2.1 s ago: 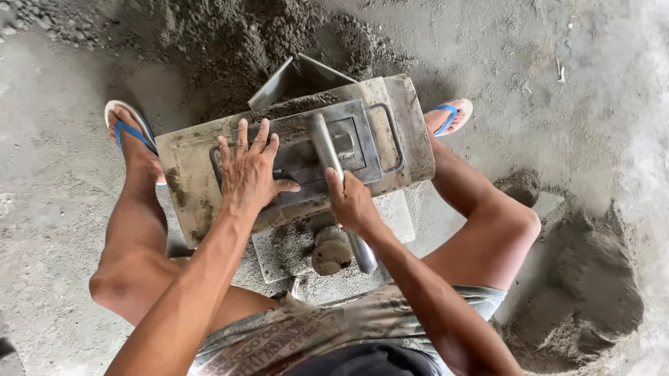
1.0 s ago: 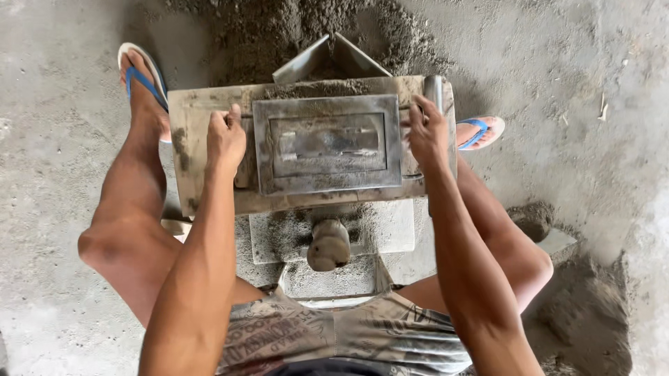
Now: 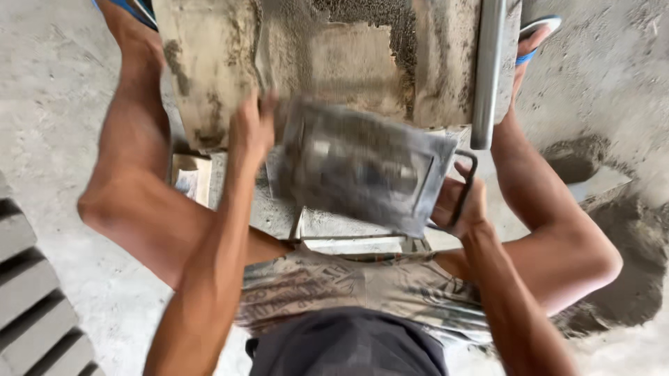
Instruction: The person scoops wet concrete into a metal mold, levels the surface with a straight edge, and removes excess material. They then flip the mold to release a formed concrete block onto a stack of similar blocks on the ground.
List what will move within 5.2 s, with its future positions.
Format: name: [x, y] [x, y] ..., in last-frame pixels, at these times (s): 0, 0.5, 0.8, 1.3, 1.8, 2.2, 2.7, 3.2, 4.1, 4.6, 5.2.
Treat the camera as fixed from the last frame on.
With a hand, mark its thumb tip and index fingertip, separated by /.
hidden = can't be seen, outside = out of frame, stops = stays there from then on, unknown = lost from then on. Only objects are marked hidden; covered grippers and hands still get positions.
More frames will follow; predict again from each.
metal mold with handles: [363, 169] [363, 191] [360, 187] [349, 171] stops
metal press lid: [361, 167] [364, 209] [365, 215] [365, 215] [365, 215] [365, 215] [365, 215] [365, 215] [390, 211] [216, 78] [206, 96]
left hand: [276, 102]/[270, 115] [269, 177]/[281, 191] [291, 177]/[293, 188] [278, 194]/[279, 186] [297, 210]/[300, 194] [184, 160]/[192, 157] [119, 14]/[128, 9] [339, 100]/[344, 83] [396, 242]/[387, 197] [240, 83]/[204, 79] [274, 151]/[294, 159]
right hand: [452, 170]/[415, 177] [463, 189]/[465, 196] [432, 181]/[431, 181] [393, 173]/[376, 159] [304, 198]/[301, 193] [238, 165]/[225, 154] [227, 70]/[195, 49] [398, 101]/[390, 66] [459, 245]/[452, 201] [241, 63]/[213, 19] [450, 146]/[429, 146]

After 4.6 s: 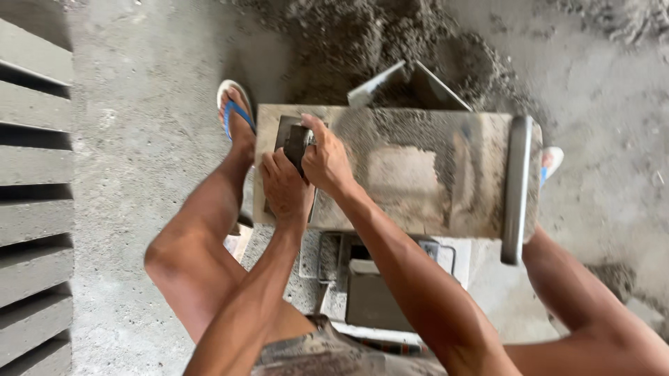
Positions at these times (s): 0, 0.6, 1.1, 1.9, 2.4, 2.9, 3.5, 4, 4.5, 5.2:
metal press lid: [293, 162] [308, 158] stops
molded concrete block: [385, 301] [385, 301] [398, 287] hidden hidden hidden outside outside outside outside
left hand: [308, 167]/[283, 160] [328, 226]/[340, 234] [332, 248]/[353, 259] unknown
right hand: [316, 155]/[304, 123] [484, 249]/[464, 245] [457, 274]/[434, 271] unknown

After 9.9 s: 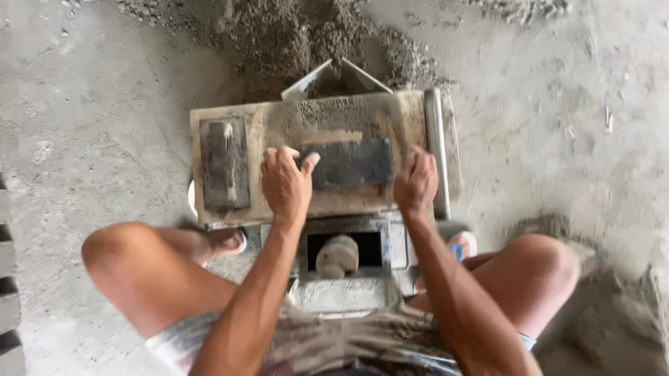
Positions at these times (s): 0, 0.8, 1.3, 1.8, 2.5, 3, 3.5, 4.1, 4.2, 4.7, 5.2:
metal mold with handles: [344, 249] [344, 249] [348, 263] [349, 166] [342, 175] stops
flat metal scoop: [306, 80] [306, 80] [306, 80] [306, 80] [308, 68] [253, 77] [265, 84] [296, 73] [298, 65] [291, 3] [298, 62]
flat metal scoop: [365, 77] [365, 77] [365, 77] [365, 77] [357, 68] [396, 72] [350, 80] [346, 81] [349, 77] [380, 24] [388, 46]
left hand: [320, 165]/[292, 161] [289, 242]/[276, 242] [272, 251]/[264, 255] [250, 153]/[252, 152] [309, 74]/[301, 73] [245, 77]/[240, 78] [261, 94]/[255, 101] [300, 81]/[296, 85] [301, 76]/[298, 80] [296, 34]/[291, 29] [299, 99]/[298, 84]
right hand: [413, 162]/[410, 158] [406, 246]/[413, 229] [424, 238]/[424, 249] [436, 142]/[424, 148] [366, 67]/[372, 65] [403, 62]/[409, 69] [350, 80]/[359, 91] [347, 80]/[346, 91] [350, 81]/[348, 92] [379, 37]/[374, 48] [395, 58]/[388, 86]

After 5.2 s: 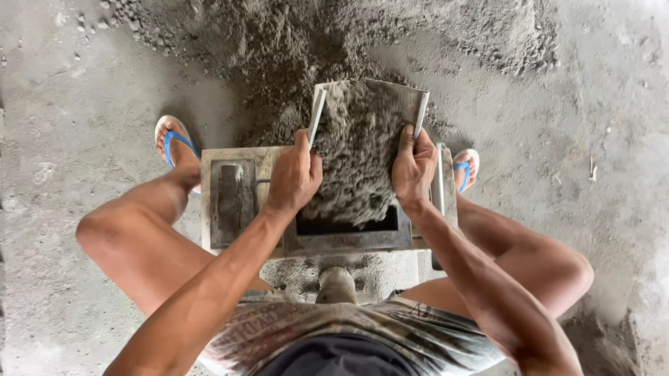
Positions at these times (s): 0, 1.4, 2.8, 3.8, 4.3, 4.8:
flat metal scoop: [317, 125] [288, 113] [318, 183] [287, 153] [302, 121] [302, 121]
flat metal scoop: [402, 117] [349, 139] [374, 184] [432, 163] [344, 109] [344, 109]
left hand: [315, 159]/[314, 144] [288, 102]/[278, 96] [327, 234]/[313, 214] [281, 145]/[281, 141] [296, 111]/[291, 112] [198, 167]/[203, 153]
right hand: [410, 132]/[402, 156] [359, 129]/[359, 130] [399, 226]/[386, 192] [432, 170]/[439, 179] [418, 117]/[420, 116] [368, 144]/[371, 161]

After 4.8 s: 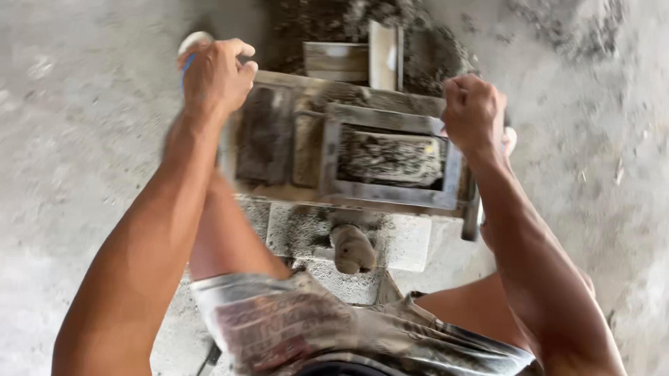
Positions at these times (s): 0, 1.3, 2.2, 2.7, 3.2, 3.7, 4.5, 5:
steel pipe: [474, 198] [474, 198] [505, 168] [479, 188] [433, 204] [436, 214] [470, 191] [465, 164]
wooden tamper: hidden [235, 82] [428, 145] [418, 159] [396, 151] [400, 158] [418, 155] [422, 145]
left hand: [248, 75]/[254, 60] [267, 93]/[243, 51] [461, 181]/[450, 145] [421, 191]/[407, 130] [370, 194]/[374, 128] [382, 191]/[379, 126] [427, 189]/[421, 144] [416, 171]/[417, 139]
right hand: [451, 84]/[447, 105] [418, 94]/[423, 75] [511, 152]/[513, 162] [493, 179]/[499, 181] [475, 177]/[453, 183] [454, 174]/[431, 198] [507, 190]/[495, 193] [469, 185]/[463, 141]

